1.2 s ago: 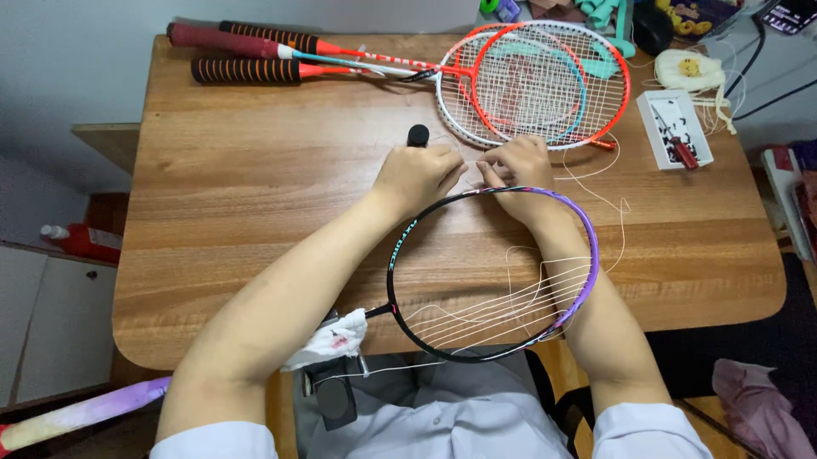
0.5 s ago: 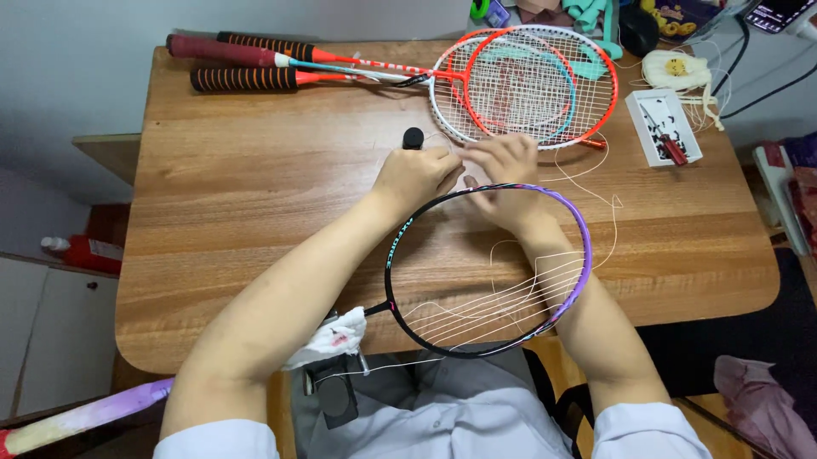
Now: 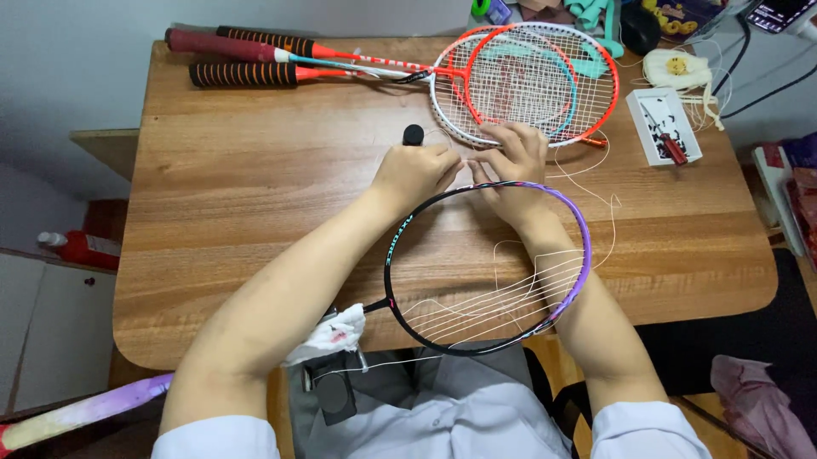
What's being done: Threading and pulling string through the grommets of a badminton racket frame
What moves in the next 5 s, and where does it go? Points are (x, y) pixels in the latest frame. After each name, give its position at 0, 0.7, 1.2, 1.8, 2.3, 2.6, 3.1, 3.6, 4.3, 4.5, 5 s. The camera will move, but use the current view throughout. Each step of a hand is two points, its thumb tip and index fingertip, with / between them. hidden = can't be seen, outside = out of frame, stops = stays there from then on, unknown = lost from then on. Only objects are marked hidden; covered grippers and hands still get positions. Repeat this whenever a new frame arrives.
white racket string: (467, 159) (493, 151) (466, 156) (489, 150) (468, 158) (469, 159) (472, 159) (471, 161) (468, 153) (464, 163) (479, 150)
right hand: (471, 160)/(473, 160) (540, 142)/(548, 142) (465, 170)/(462, 153) (522, 135)/(519, 130) (472, 161)/(472, 156) (472, 165)/(470, 161) (476, 159)/(477, 156) (471, 166)/(467, 163) (471, 170)/(471, 150) (465, 168)/(468, 165) (500, 149)/(503, 146)

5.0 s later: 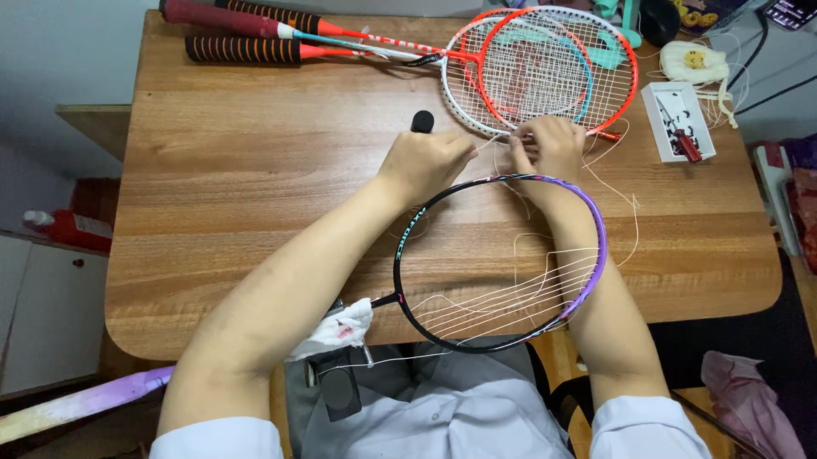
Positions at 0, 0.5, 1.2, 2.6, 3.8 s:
right hand: (514, 140)/(517, 136) (488, 147)/(492, 146) (477, 157)/(476, 143) (529, 122)/(534, 126) (484, 147)/(484, 144)

